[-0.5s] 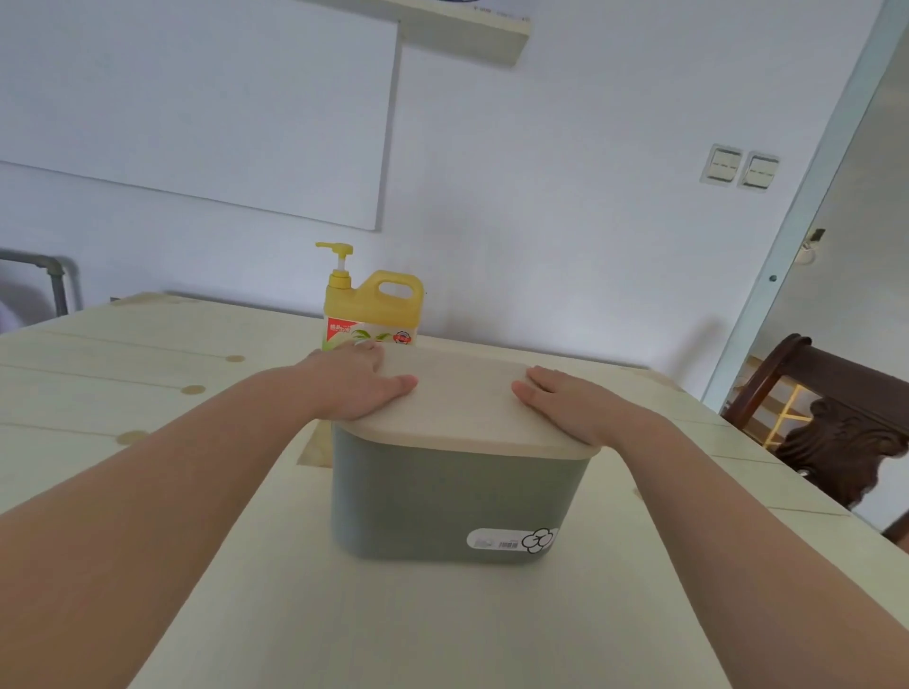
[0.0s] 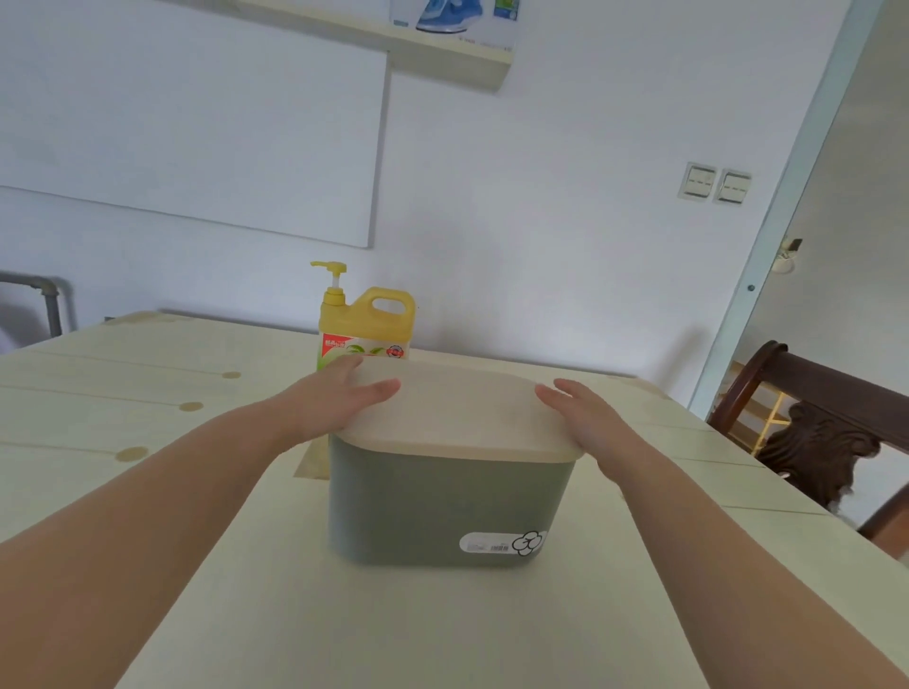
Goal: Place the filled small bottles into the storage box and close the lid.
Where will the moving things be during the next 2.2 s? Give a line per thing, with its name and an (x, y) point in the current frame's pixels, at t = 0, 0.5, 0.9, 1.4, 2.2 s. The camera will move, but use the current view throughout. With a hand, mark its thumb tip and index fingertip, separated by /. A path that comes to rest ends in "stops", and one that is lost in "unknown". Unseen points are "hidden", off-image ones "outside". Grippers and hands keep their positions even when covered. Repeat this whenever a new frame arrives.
green storage box with beige lid: (450, 469) (454, 470) (498, 452) (495, 414) (492, 390)
left hand: (403, 377)/(379, 353) (395, 492)/(362, 386) (441, 464)/(407, 370) (441, 410)/(415, 368) (444, 385)/(416, 349)
right hand: (536, 383)/(547, 377) (541, 470)/(540, 426) (563, 491)/(572, 422) (543, 438)/(557, 396) (537, 414)/(550, 380)

